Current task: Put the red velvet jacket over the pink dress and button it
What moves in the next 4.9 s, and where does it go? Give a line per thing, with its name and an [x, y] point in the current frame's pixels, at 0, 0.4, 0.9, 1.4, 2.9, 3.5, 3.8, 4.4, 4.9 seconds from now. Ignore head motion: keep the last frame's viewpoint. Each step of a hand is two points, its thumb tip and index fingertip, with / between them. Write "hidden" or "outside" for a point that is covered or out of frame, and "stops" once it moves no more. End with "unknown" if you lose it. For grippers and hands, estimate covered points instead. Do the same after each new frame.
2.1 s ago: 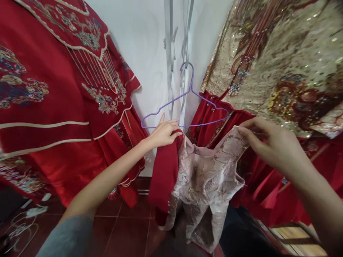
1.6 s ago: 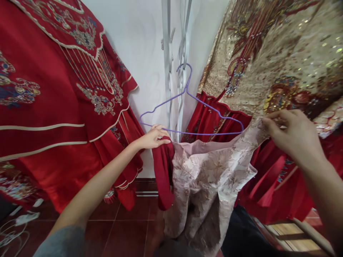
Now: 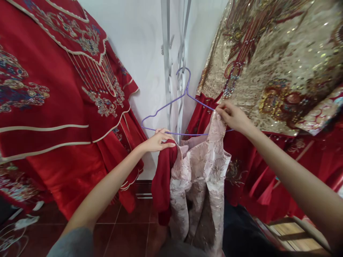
pink sleeveless dress: [198, 182] [195, 181] [186, 178] [191, 175] [195, 171] [190, 168] [190, 170] [189, 175] [191, 172]
red velvet jacket: [162, 180] [156, 171] [137, 165] [142, 160] [161, 121] [161, 122] [162, 122] [164, 123] [183, 122]
left hand: [177, 146]/[175, 147] [156, 133]/[155, 135] [138, 129]/[136, 131] [142, 119]/[142, 121] [164, 103]/[164, 105] [163, 104]/[165, 101] [164, 105]/[166, 102] [164, 106]/[165, 103] [161, 102]/[162, 102]
right hand: [217, 110]/[215, 112] [219, 108]/[219, 111] [218, 108]/[219, 111] [222, 107]/[222, 108] unknown

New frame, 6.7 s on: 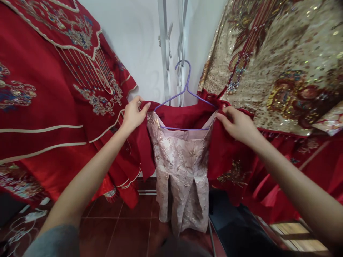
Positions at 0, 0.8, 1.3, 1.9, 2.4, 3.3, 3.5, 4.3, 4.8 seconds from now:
red velvet jacket: [185, 119] [189, 140] [186, 141] [188, 141] [188, 142] [188, 141] [188, 141] [188, 141] [190, 138]
left hand: [151, 104]/[148, 105] [175, 129]/[176, 120] [180, 133]/[179, 125] [184, 129]/[184, 127] [187, 131]/[186, 129] [186, 128]/[186, 127] [186, 128]/[186, 128] [181, 126]/[188, 131] [168, 135]/[179, 142]
right hand: [215, 117]/[217, 119] [188, 134]/[190, 129] [189, 130]/[192, 126] [192, 130]/[194, 129] [190, 128]/[191, 126] [190, 128]/[193, 121] [190, 128]/[193, 121] [202, 146]/[206, 137] [175, 153]/[173, 145]

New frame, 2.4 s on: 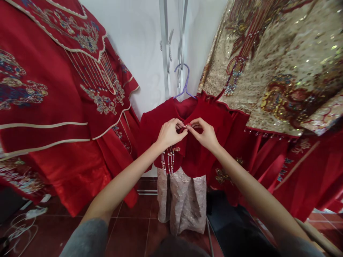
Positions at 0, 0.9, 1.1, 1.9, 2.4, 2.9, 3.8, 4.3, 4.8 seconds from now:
left hand: [186, 130]/[184, 128] [184, 128]/[185, 126] [185, 127]/[184, 127] [179, 125]/[186, 130] [168, 133]/[178, 140] [168, 145]/[167, 144] [169, 141]/[165, 138] [167, 139]/[167, 137] [164, 141]/[164, 139]
right hand: [188, 127]/[190, 126] [188, 127]/[191, 120] [188, 127]/[191, 121] [200, 145]/[204, 136] [173, 150]/[172, 143] [171, 146]/[175, 142] [171, 138]/[172, 137] [170, 136]/[171, 135] [174, 140]/[172, 138]

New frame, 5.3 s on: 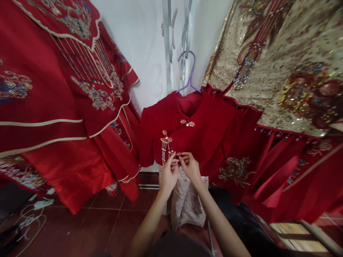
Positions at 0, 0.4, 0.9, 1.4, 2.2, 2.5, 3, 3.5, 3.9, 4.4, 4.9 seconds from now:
left hand: [176, 164]/[175, 153] [177, 165]/[170, 148] [179, 163]/[172, 147] [183, 155]/[177, 147] [175, 162]/[154, 150] [174, 157]/[159, 151] [167, 155]/[164, 152] [170, 155]/[165, 152] [170, 153]/[164, 152] [170, 157]/[169, 154] [171, 160]/[171, 157]
right hand: [181, 157]/[182, 155] [180, 154]/[182, 154] [188, 158]/[191, 158] [190, 160]/[193, 160] [190, 159]/[192, 159] [186, 160]/[189, 159] [179, 159]/[181, 156] [177, 158]/[177, 156] stops

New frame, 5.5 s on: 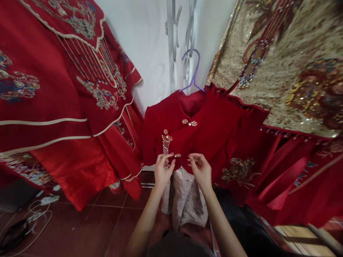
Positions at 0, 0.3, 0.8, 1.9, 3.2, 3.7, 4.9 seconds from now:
pink sleeveless dress: [186, 196] [186, 196] [186, 196] [186, 196] [186, 196] [186, 196] [189, 173]
red velvet jacket: [191, 136] [191, 135] [191, 135] [191, 138] [191, 139] [191, 109] [147, 150]
left hand: [174, 161]/[173, 156] [175, 158]/[176, 153] [175, 159]/[176, 158] [169, 137]/[168, 136] [180, 117]/[183, 107] [146, 99]/[150, 96] [156, 114]/[155, 114]
right hand: [191, 158]/[190, 156] [184, 160]/[184, 155] [180, 158]/[180, 157] [179, 169]/[182, 170] [195, 114]/[197, 104] [213, 107]/[232, 98] [221, 108]/[224, 108]

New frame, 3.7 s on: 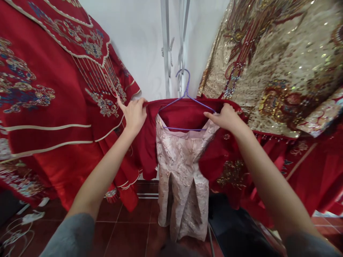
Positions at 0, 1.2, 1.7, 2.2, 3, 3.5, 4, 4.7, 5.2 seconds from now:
pink sleeveless dress: [182, 175] [184, 174] [188, 171] [183, 171] [205, 188] [209, 184] [209, 184] [196, 183] [187, 179]
red velvet jacket: [185, 116] [146, 153] [154, 152] [142, 150] [167, 174] [163, 169] [163, 176] [157, 169] [137, 164]
left hand: [146, 107]/[149, 104] [155, 120]/[153, 120] [157, 115]/[156, 114] [140, 121]/[136, 121] [176, 138]/[179, 139] [168, 143]/[169, 143] [170, 146]/[172, 146] [156, 133]/[157, 132] [140, 128]/[138, 128]
right hand: [203, 114]/[219, 106] [210, 114]/[213, 115] [222, 113]/[222, 114] [232, 125]/[233, 128] [237, 123]/[239, 124] [261, 113]/[268, 111] [258, 104]/[264, 102] [217, 111]/[217, 111] [217, 109]/[216, 111]

